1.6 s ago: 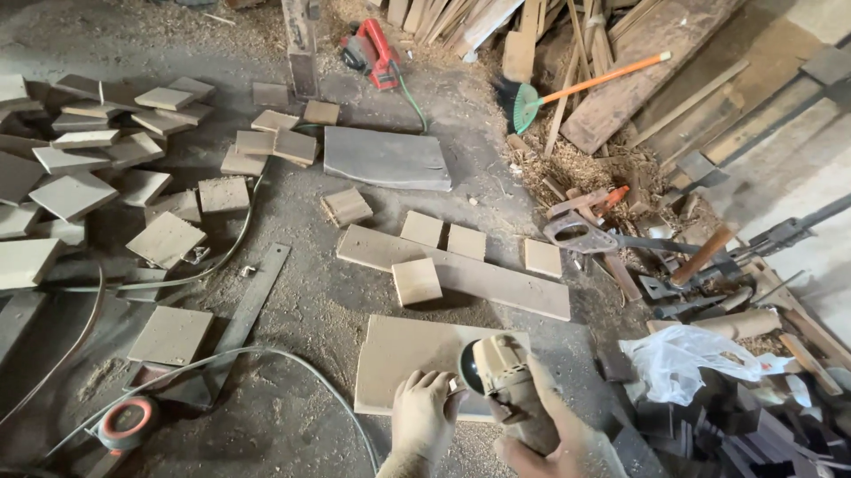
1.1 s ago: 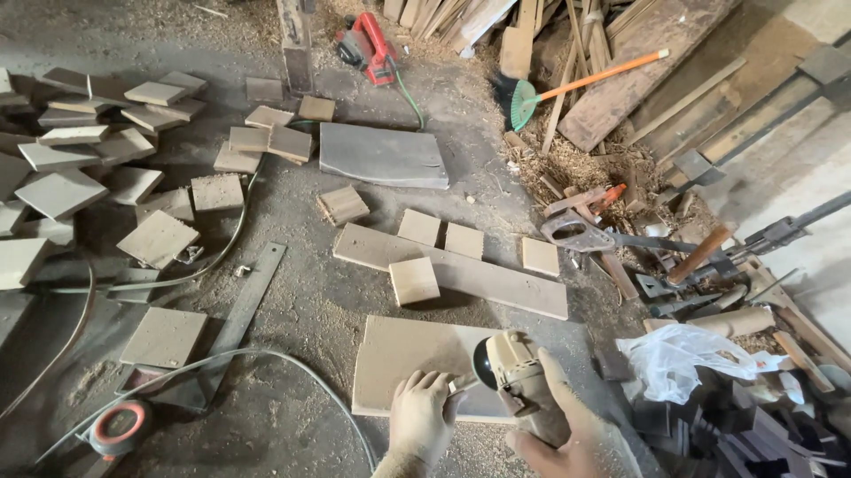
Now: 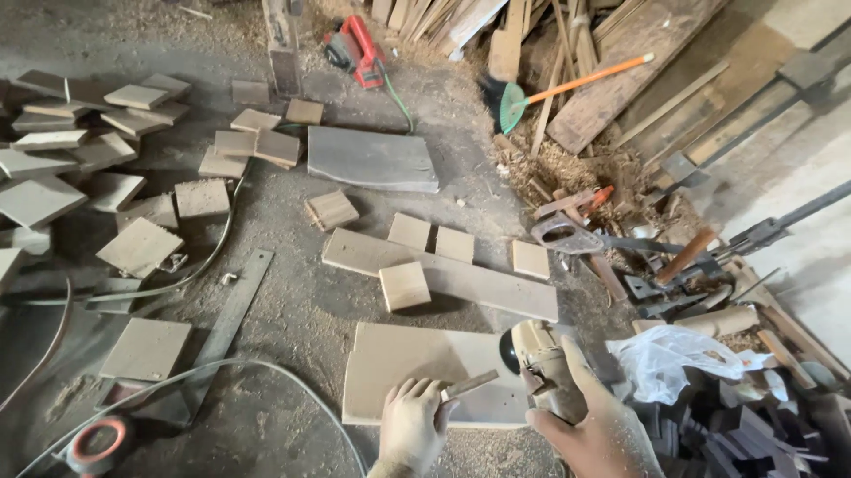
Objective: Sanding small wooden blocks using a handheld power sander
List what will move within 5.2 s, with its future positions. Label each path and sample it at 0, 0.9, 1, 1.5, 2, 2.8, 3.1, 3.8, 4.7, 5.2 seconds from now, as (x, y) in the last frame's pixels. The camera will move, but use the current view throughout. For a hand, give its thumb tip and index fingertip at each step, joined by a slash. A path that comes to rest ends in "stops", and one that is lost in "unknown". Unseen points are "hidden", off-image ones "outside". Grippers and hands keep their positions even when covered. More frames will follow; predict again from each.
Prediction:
dusty handheld power sander: (544, 366) (522, 376) (542, 374) (590, 420) (587, 440) (538, 398) (521, 384) (529, 386) (597, 445) (591, 449)
small square brown wooden block: (468, 386) (460, 388) (465, 390) (453, 367) (450, 366) (463, 390) (463, 392) (462, 385) (468, 378) (463, 387)
left hand: (451, 399)/(446, 394) (450, 399)/(443, 390) (451, 399)/(443, 391) (449, 389)/(449, 375) (447, 390)/(446, 374) (458, 402)/(453, 402) (462, 401)/(452, 399) (458, 399)/(448, 402) (455, 391)/(444, 360) (454, 396)/(442, 389)
right hand: (540, 426)/(568, 345) (523, 436)/(555, 347) (537, 432)/(572, 346) outside/(621, 402) outside/(618, 428) (535, 467)/(572, 383) (517, 450)/(549, 367) (527, 448)/(561, 362) outside/(631, 431) outside/(627, 439)

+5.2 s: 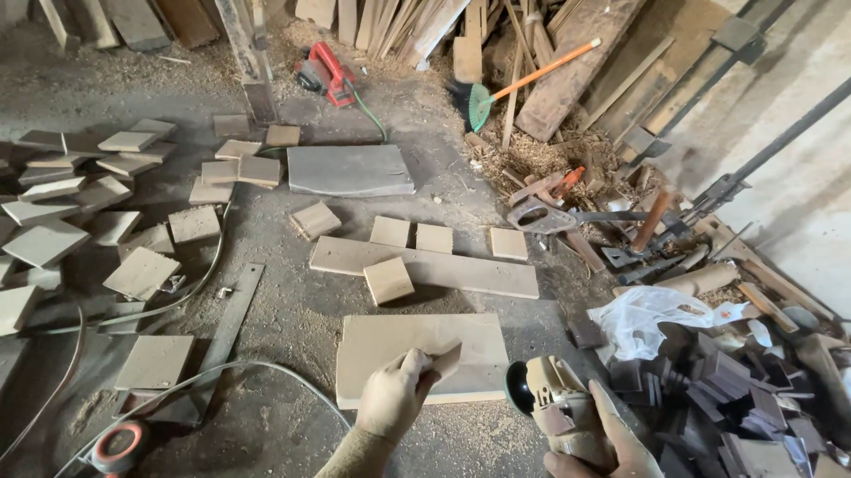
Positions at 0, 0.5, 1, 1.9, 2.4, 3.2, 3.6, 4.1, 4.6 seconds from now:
dusty handheld power sander: (560, 402) (552, 400) (488, 357) (434, 345) (466, 348) (459, 354) (448, 349) (440, 347) (450, 336)
small square brown wooden block: (440, 364) (438, 370) (438, 365) (430, 375) (438, 370) (438, 370) (433, 368) (423, 370) (426, 368)
left hand: (433, 374)/(421, 369) (440, 394)/(446, 378) (433, 392)/(427, 379) (439, 416)/(432, 385) (445, 439)/(433, 384) (442, 429)/(436, 385) (437, 421)/(429, 390) (443, 410)/(425, 394) (439, 410)/(432, 393)
right hand: (555, 467)/(591, 389) (545, 459)/(583, 388) (480, 401)/(516, 337) (434, 389)/(451, 322) (461, 393)/(488, 325) (456, 402)/(481, 333) (447, 389)/(471, 325) (437, 392)/(462, 323) (450, 380)/(470, 314)

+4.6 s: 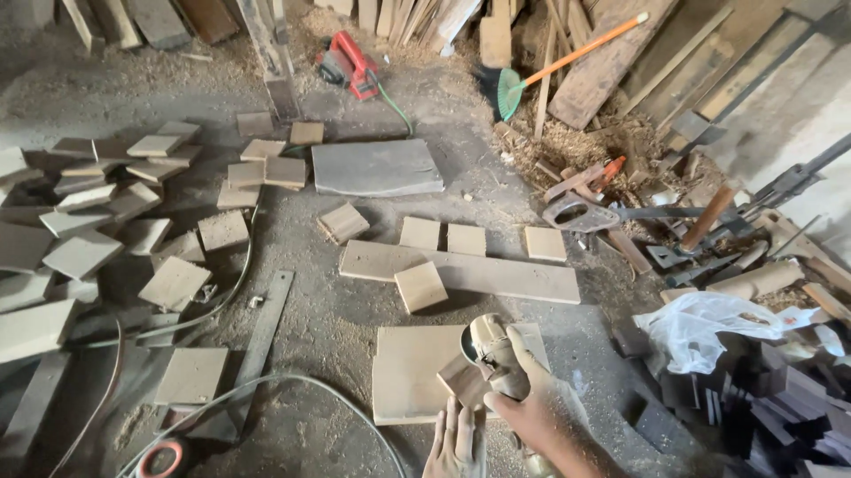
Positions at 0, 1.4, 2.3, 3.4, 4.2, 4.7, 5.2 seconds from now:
dusty handheld power sander: (495, 353) (586, 374) (560, 382) (518, 385) (529, 362) (609, 391) (633, 422)
small square brown wooden block: (465, 380) (502, 384) (511, 380) (502, 399) (505, 381) (514, 380) (528, 361)
left hand: (480, 424)/(473, 408) (500, 411)/(475, 390) (531, 464)/(510, 408) (498, 431)/(501, 412) (491, 433)/(501, 412) (520, 452)/(500, 403) (533, 379)/(513, 372)
right hand: (497, 401)/(516, 328) (574, 430)/(605, 359) (556, 427)/(582, 354) (523, 441)/(541, 362) (526, 411)/(556, 338) (595, 443)/(630, 372) (613, 470)/(645, 399)

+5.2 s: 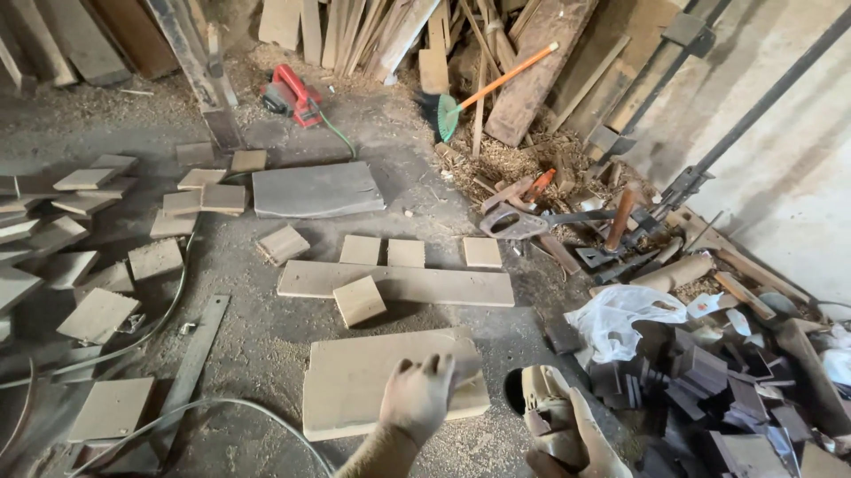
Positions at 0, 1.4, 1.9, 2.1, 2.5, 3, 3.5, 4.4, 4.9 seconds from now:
dusty handheld power sander: (549, 409) (446, 351) (469, 352) (461, 357) (456, 366) (434, 368) (437, 352) (538, 386) (544, 396)
small square brown wooden block: (459, 361) (435, 370) (440, 367) (439, 370) (434, 371) (430, 390) (434, 380) (446, 368) (440, 377)
left hand: (463, 378)/(446, 373) (429, 425)/(438, 399) (462, 442)/(443, 394) (446, 427)/(440, 396) (441, 430)/(437, 399) (436, 427)/(431, 403) (440, 437)/(439, 404) (435, 395)/(426, 367) (436, 408)/(430, 370)
right hand: (533, 456)/(559, 386) (446, 392)/(470, 324) (464, 389)/(493, 328) (457, 396)/(483, 328) (454, 412)/(476, 334) (440, 415)/(454, 339) (438, 393)/(463, 324) (525, 438)/(556, 370) (531, 446)/(566, 384)

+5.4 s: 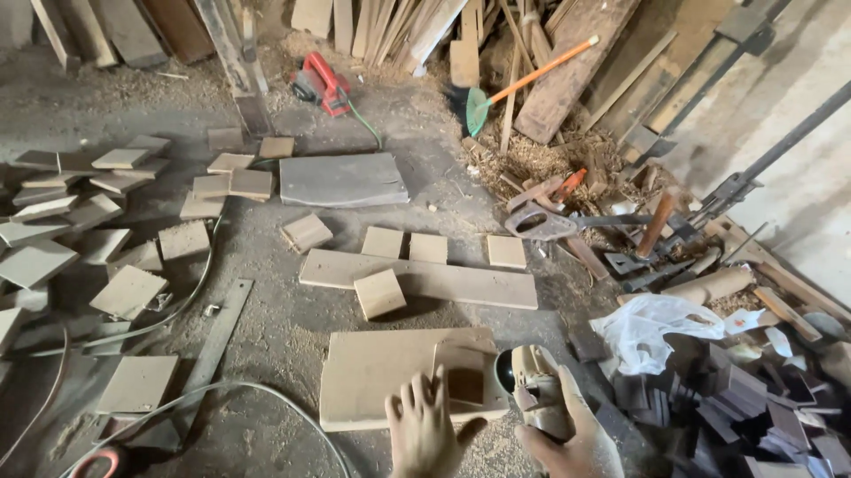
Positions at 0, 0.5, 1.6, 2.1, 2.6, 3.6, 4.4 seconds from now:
dusty handheld power sander: (536, 386) (505, 363) (468, 371) (532, 355) (548, 375) (583, 421) (582, 426)
small square brown wooden block: (459, 373) (458, 376) (370, 338) (370, 338) (303, 297) (421, 382) (416, 387)
left hand: (486, 415)/(437, 366) (483, 452)/(455, 394) (447, 453)/(439, 403) (350, 348)/(336, 342) (326, 318)/(296, 297) (442, 411)/(406, 363) (428, 425)/(413, 417)
right hand: (524, 436)/(555, 367) (498, 408)/(521, 345) (466, 411)/(493, 345) (526, 416)/(543, 340) unknown

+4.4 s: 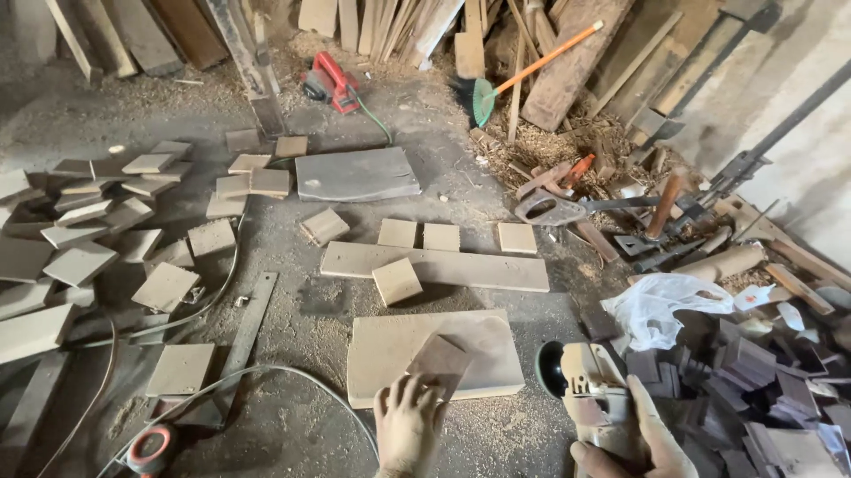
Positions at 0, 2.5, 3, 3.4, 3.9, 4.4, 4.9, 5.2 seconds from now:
dusty handheld power sander: (596, 397) hidden hidden hidden (508, 323) (483, 331) (503, 329) (487, 341)
small square pale wooden block: (396, 281) (401, 280) (419, 255) (466, 336) (463, 341) (453, 347) (460, 346) (453, 351)
left hand: (449, 402)/(435, 395) (390, 294)/(384, 260) (413, 264)/(410, 255) (456, 338)/(461, 326) (460, 348)/(461, 342) (461, 346)/(458, 343) (462, 349)/(461, 343) (458, 352)/(460, 349)

